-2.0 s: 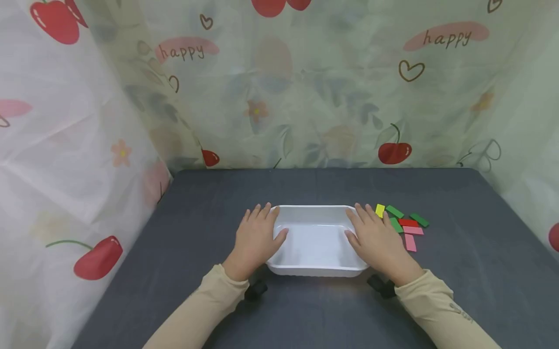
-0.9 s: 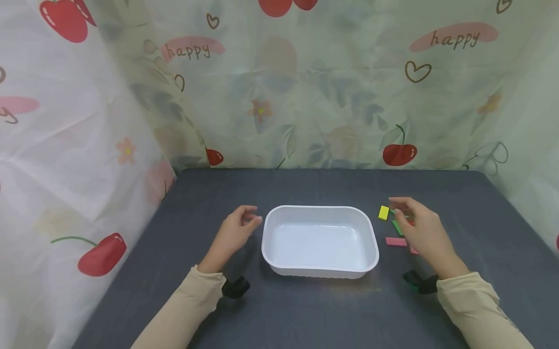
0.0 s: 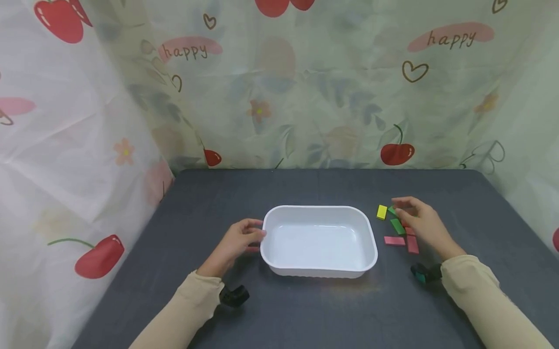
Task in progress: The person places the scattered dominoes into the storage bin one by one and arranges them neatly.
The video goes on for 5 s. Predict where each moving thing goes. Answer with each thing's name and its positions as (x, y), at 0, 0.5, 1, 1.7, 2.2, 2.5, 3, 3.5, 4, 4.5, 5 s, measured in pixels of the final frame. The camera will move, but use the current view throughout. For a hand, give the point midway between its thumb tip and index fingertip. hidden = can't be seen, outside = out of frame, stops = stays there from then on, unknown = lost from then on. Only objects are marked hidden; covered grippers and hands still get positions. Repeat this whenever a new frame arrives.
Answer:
yellow domino: (382, 211) (382, 211) (382, 211) (382, 211) (382, 211) (382, 211) (384, 203) (362, 195) (329, 223) (320, 241) (320, 247)
right hand: (389, 203) (381, 196) (379, 200) (378, 209) (378, 210) (379, 211) (379, 204) (359, 194) (327, 221) (318, 240) (319, 246)

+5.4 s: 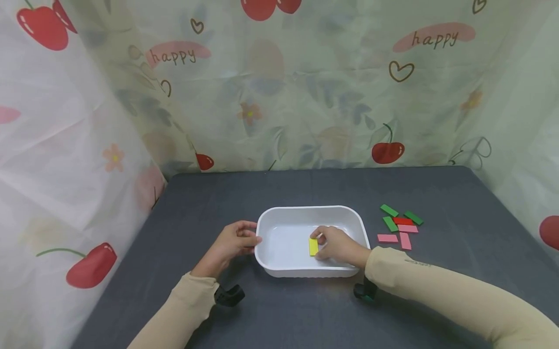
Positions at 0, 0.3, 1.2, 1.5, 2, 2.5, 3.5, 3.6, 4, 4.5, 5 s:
yellow domino: (314, 247) (313, 247) (288, 245) (281, 246) (275, 246) stops
right hand: (313, 245) (318, 241) (292, 245) (285, 246) (279, 247) (278, 247) (359, 186) (370, 183) (389, 185) (382, 204) (380, 208)

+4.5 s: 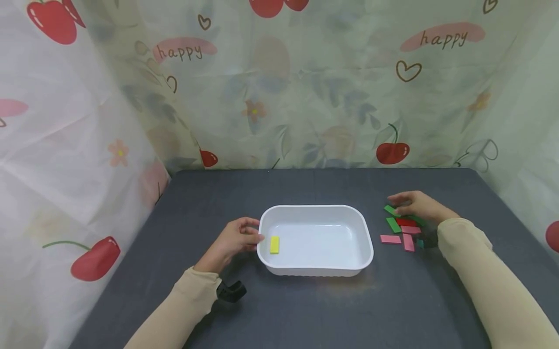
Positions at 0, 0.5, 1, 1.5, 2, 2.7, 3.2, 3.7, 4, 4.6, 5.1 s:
green domino: (392, 211) (390, 211) (390, 207) (390, 206) (390, 205) (346, 192) (316, 234) (315, 246) stops
right hand: (386, 205) (384, 208) (384, 205) (387, 207) (386, 205) (343, 193) (315, 232) (314, 244) stops

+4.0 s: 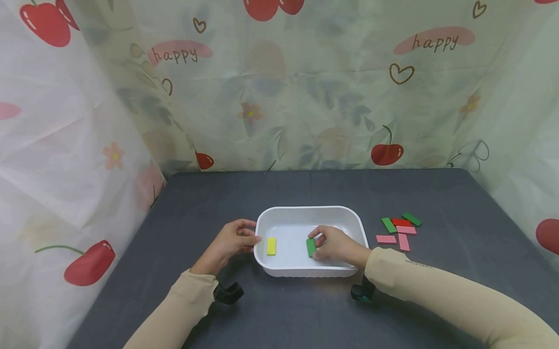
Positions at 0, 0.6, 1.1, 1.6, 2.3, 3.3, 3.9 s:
green domino: (311, 247) (310, 246) (309, 246) (299, 246) (281, 247) (276, 246) (276, 246)
right hand: (311, 245) (311, 244) (314, 246) (303, 246) (286, 247) (281, 245) (329, 203)

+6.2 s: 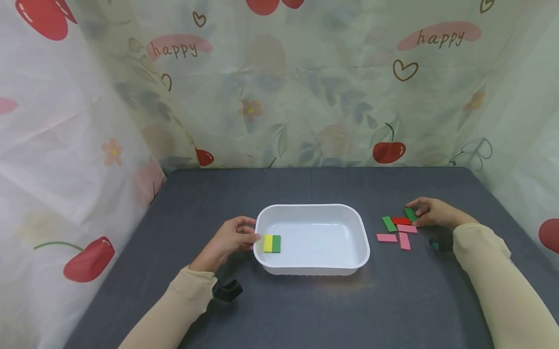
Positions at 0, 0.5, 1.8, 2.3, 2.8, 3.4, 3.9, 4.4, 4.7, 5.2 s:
dark green domino: (411, 214) (417, 207) (318, 224) (304, 245) stops
right hand: (405, 214) (410, 207) (318, 221) (305, 242) stops

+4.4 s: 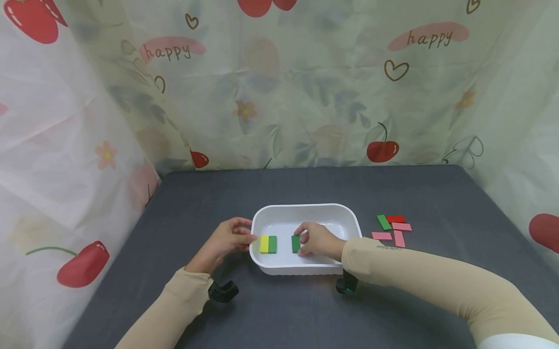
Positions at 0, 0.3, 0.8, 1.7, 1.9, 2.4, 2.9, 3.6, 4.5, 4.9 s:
dark green domino: (296, 244) (295, 244) (295, 244) (289, 243) (286, 244) (280, 244) stops
right hand: (297, 242) (296, 242) (297, 240) (292, 244) (289, 244) (284, 244) (285, 244) (340, 190) (382, 211) (379, 219)

